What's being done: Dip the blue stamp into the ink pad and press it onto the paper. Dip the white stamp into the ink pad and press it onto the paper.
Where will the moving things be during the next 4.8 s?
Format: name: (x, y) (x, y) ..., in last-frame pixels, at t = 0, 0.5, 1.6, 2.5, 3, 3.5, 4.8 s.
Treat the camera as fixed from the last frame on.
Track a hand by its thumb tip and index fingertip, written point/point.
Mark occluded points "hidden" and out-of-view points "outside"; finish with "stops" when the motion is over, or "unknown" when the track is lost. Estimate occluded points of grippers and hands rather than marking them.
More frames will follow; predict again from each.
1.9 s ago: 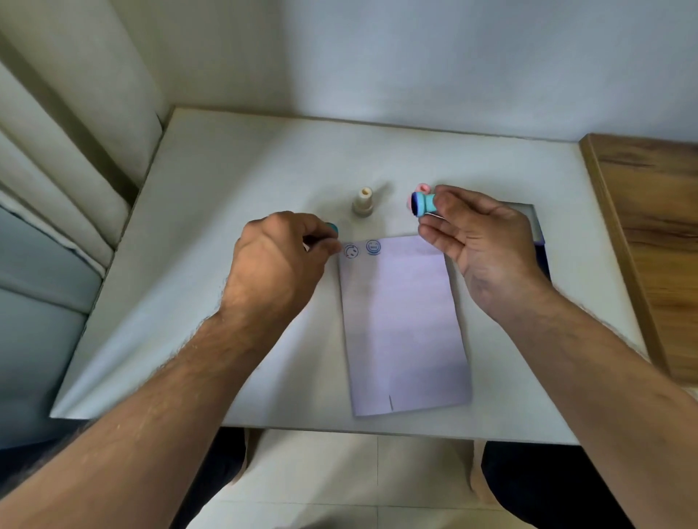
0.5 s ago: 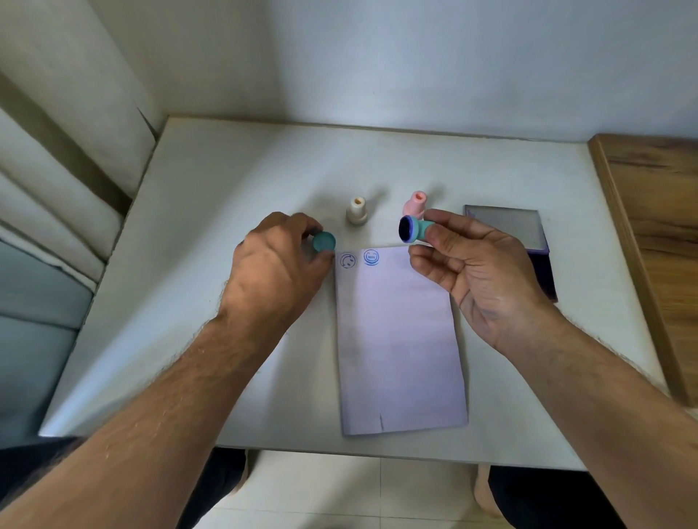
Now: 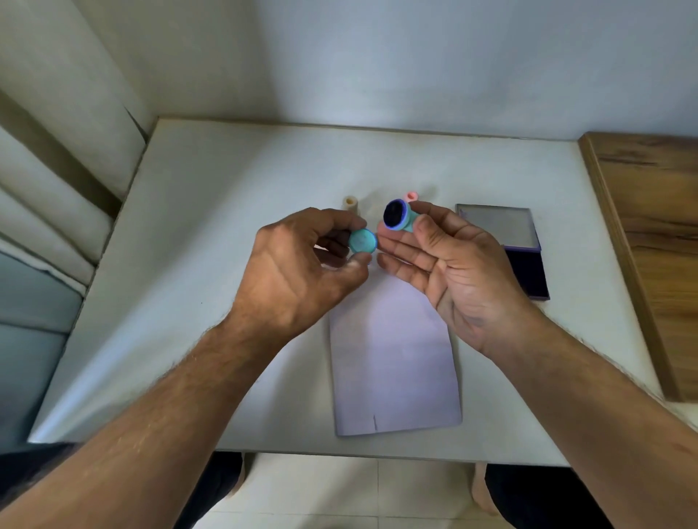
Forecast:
turquoise blue stamp: (400, 216) (397, 220) (386, 243) (376, 232) (398, 195) (383, 207) hidden
turquoise blue stamp cap: (363, 241) (367, 233) (367, 243) (360, 228) (382, 198) hidden hidden
white stamp: (350, 204) (350, 204) (350, 204) (350, 204) (350, 204) (350, 204) (328, 212)
left hand: (362, 255)/(362, 225) (375, 249)/(372, 216) (361, 249)/(372, 228) (359, 248)/(356, 208) (328, 218)/(331, 197) (319, 210)/(320, 191) (317, 226)/(314, 190)
right hand: (415, 219)/(401, 207) (409, 224)/(393, 208) (394, 252)/(391, 231) (386, 216)/(374, 239) (405, 196)/(408, 171) (375, 202)/(371, 170) (338, 211)/(338, 218)

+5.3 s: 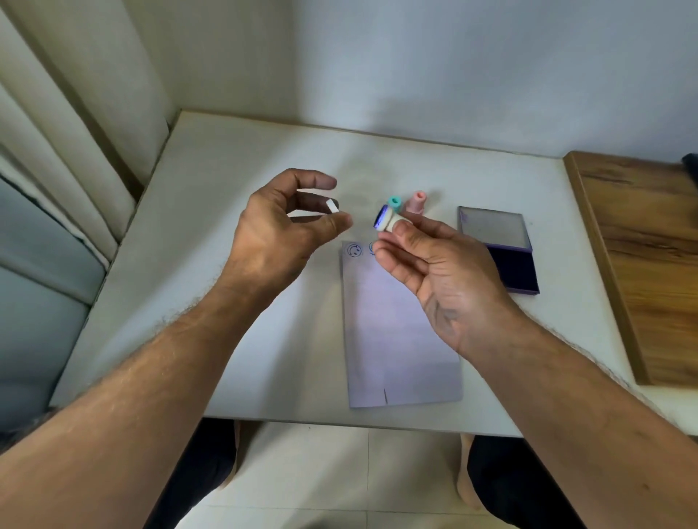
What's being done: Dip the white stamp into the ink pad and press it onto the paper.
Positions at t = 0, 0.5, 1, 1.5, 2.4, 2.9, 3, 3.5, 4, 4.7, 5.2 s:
white stamp: (388, 219) (388, 225) (397, 220) (392, 224) (508, 254) (520, 269) (518, 272) (516, 270) (502, 250) (405, 236) (398, 243)
white stamp cap: (332, 206) (321, 228) (329, 225) (333, 236) stops
left hand: (349, 214)/(335, 186) (332, 234)/(327, 211) (332, 226)/(330, 209) (334, 235)/(322, 208) (433, 261)/(427, 233) (430, 261)/(422, 237) (429, 258)/(421, 234) (411, 256)/(410, 234) (357, 229)/(361, 215) (374, 269)/(359, 242) (364, 273)/(349, 243)
right hand: (395, 227)/(391, 221) (395, 232)/(385, 229) (403, 233)/(375, 218) (390, 238)/(367, 218) (516, 248)/(522, 237) (523, 256)/(520, 253) (523, 253)/(522, 253) (521, 260)/(518, 254) (509, 233)/(512, 222) (413, 224)/(420, 207) (398, 230)/(408, 216)

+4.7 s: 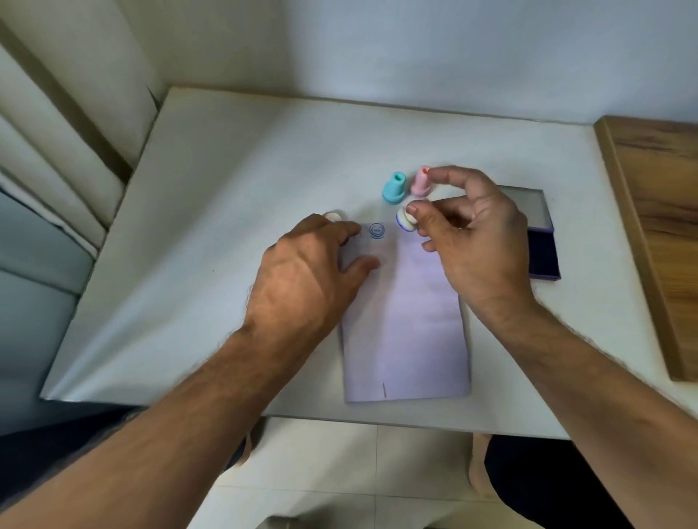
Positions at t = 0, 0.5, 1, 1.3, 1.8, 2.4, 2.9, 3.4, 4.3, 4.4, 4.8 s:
white stamp: (408, 217) (400, 225) (397, 221) (398, 222) (400, 223) (432, 184) (419, 199) (398, 193) (391, 206) (392, 208) (392, 214)
white stamp cap: (334, 217) (334, 217) (334, 217) (334, 217) (334, 217) (331, 221) (328, 224) (345, 203) (369, 203) stops
left hand: (374, 254)/(358, 224) (364, 258)/(348, 226) (364, 258)/(345, 235) (363, 258)/(346, 233) (365, 258)/(346, 233) (345, 214)/(338, 206) (321, 229)/(329, 207) (351, 207)/(353, 181) (368, 215)/(371, 195) (367, 214)/(372, 196) (369, 216)/(377, 200)
right hand: (417, 203)/(425, 184) (400, 210)/(412, 194) (391, 223)/(398, 208) (393, 223)/(398, 212) (394, 225)/(401, 208) (448, 175)/(445, 177) (425, 200)/(429, 187) (412, 202)/(409, 185) (397, 218)/(400, 194) (395, 220)/(401, 192) (400, 217)/(404, 196)

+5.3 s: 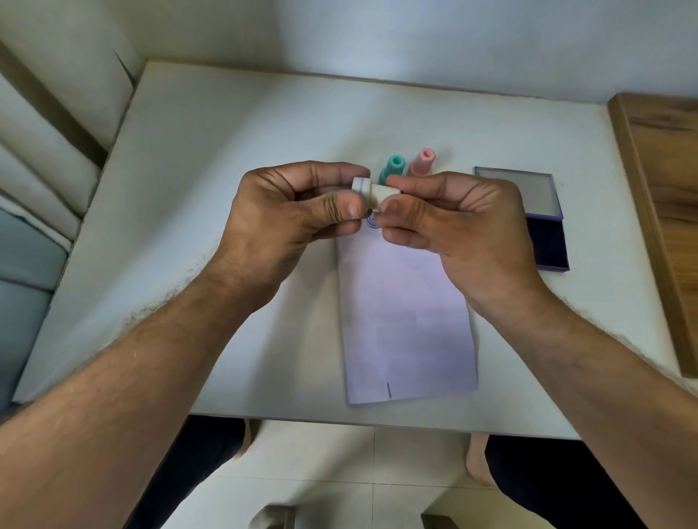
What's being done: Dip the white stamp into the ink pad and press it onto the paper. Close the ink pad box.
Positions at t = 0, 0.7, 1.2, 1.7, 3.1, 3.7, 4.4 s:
white stamp: (378, 195) (353, 182) (357, 180) stops
purple ink pad box with hinged lid: (534, 216) (534, 216) (534, 216) (534, 216) (601, 225) (640, 253) (619, 250)
left hand: (360, 203)/(364, 178) (313, 176)/(305, 160) (394, 186)/(415, 163) (517, 175)/(527, 153) (498, 188)/(515, 154) (532, 239)/(543, 206) (522, 260)/(527, 202)
right hand: (387, 204)/(389, 180) (364, 175)/(350, 140) (426, 196)/(437, 153) (525, 264)/(563, 187) (513, 266)/(593, 170) (528, 266)/(563, 202) (537, 261)/(546, 207)

